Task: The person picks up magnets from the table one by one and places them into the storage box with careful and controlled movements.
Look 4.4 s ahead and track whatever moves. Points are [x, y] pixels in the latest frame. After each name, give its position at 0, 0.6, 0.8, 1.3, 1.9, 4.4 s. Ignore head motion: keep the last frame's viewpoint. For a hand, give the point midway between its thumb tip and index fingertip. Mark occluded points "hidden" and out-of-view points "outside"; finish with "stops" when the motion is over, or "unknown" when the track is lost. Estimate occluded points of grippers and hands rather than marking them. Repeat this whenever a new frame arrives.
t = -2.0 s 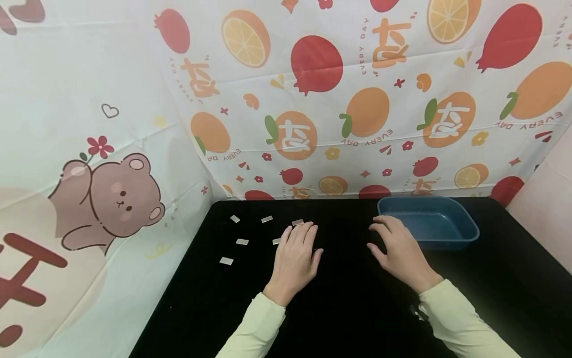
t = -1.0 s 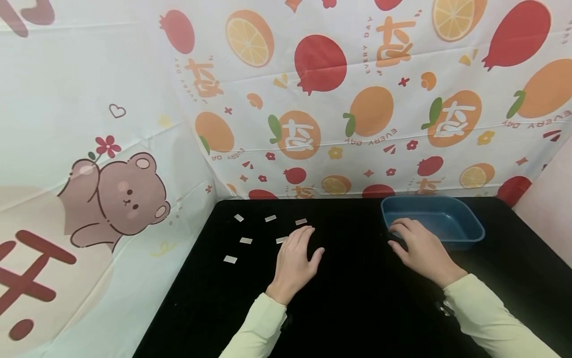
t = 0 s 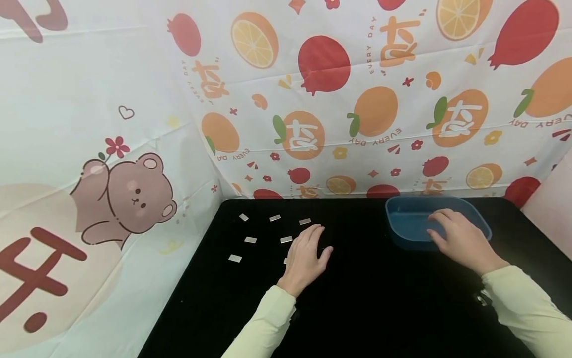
left hand: [313, 237] [327, 236] [331, 237] [341, 241] [348, 241] [357, 245]
right hand: [414, 229] [432, 224] [436, 221] [453, 219] [470, 217] unknown

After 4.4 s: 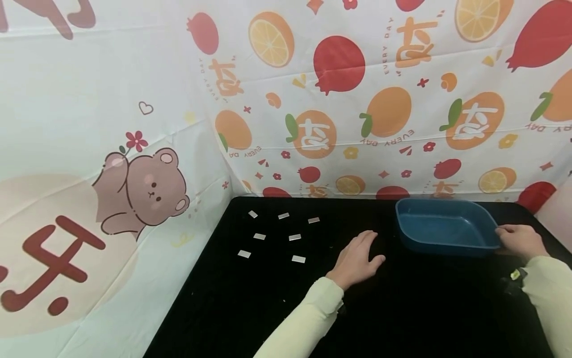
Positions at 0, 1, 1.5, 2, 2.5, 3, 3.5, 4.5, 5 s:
blue plastic storage box: hidden hidden [434, 225] [416, 225] [402, 224] [392, 226] [377, 227] [362, 234] [363, 234]
left hand: [367, 245] [356, 244] [342, 241] [336, 241] [327, 241] [315, 243] [304, 247] [284, 248] unknown

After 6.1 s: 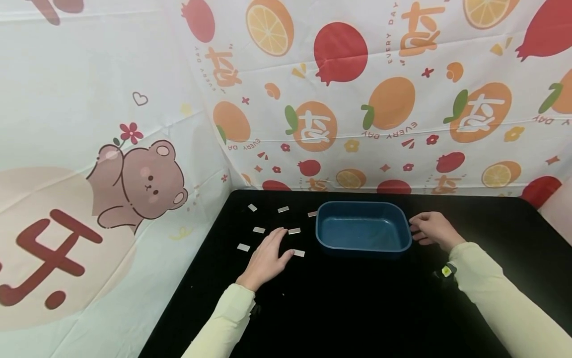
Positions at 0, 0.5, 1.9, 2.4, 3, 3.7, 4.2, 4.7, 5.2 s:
left hand: [274, 241] [269, 237] [247, 215] [233, 212] [228, 213] [237, 210] [238, 212] [236, 213] [233, 216]

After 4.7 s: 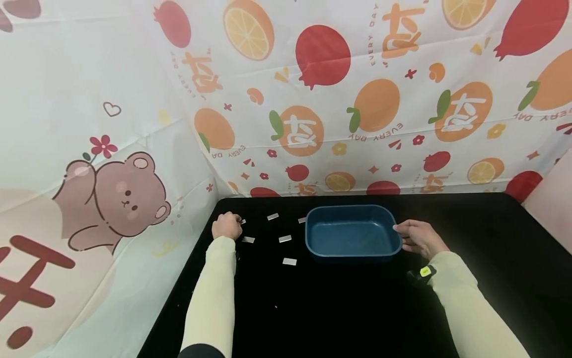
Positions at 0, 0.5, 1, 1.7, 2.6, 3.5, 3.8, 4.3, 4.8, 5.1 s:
small silver rectangular magnet: [242, 222] [239, 223] [239, 224] [236, 225] [242, 209] [242, 212] [246, 211] [253, 211] [261, 210] [270, 209]
left hand: [224, 222] [220, 226] [219, 227] [218, 228] [224, 213] [224, 216] [228, 215] [236, 214] [242, 213] [251, 212]

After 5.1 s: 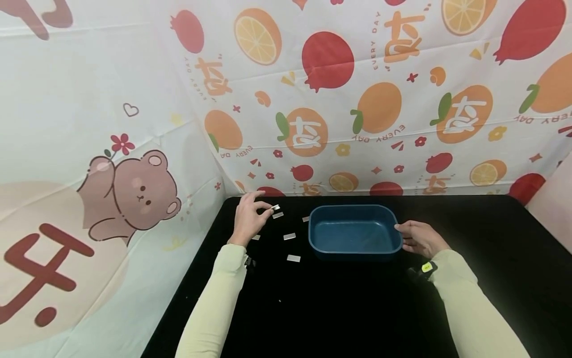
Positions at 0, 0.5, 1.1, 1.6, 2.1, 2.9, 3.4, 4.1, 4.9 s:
small silver rectangular magnet: [275, 207] [287, 210] [296, 214] [303, 213] [310, 216] [329, 215] [339, 213] [355, 219] [363, 217]
left hand: [257, 210] [269, 212] [278, 217] [284, 217] [292, 219] [311, 216] [322, 214] [337, 220] [346, 217]

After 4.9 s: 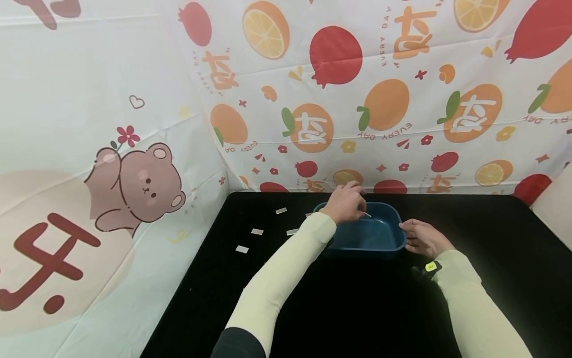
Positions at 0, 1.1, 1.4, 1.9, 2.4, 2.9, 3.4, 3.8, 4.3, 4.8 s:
small silver rectangular magnet: [367, 215] [375, 219] [375, 220] [374, 225] [373, 230] stops
left hand: [350, 214] [359, 217] [361, 218] [364, 220] [364, 220] [358, 219] [347, 211] [330, 201] [303, 188] [268, 189]

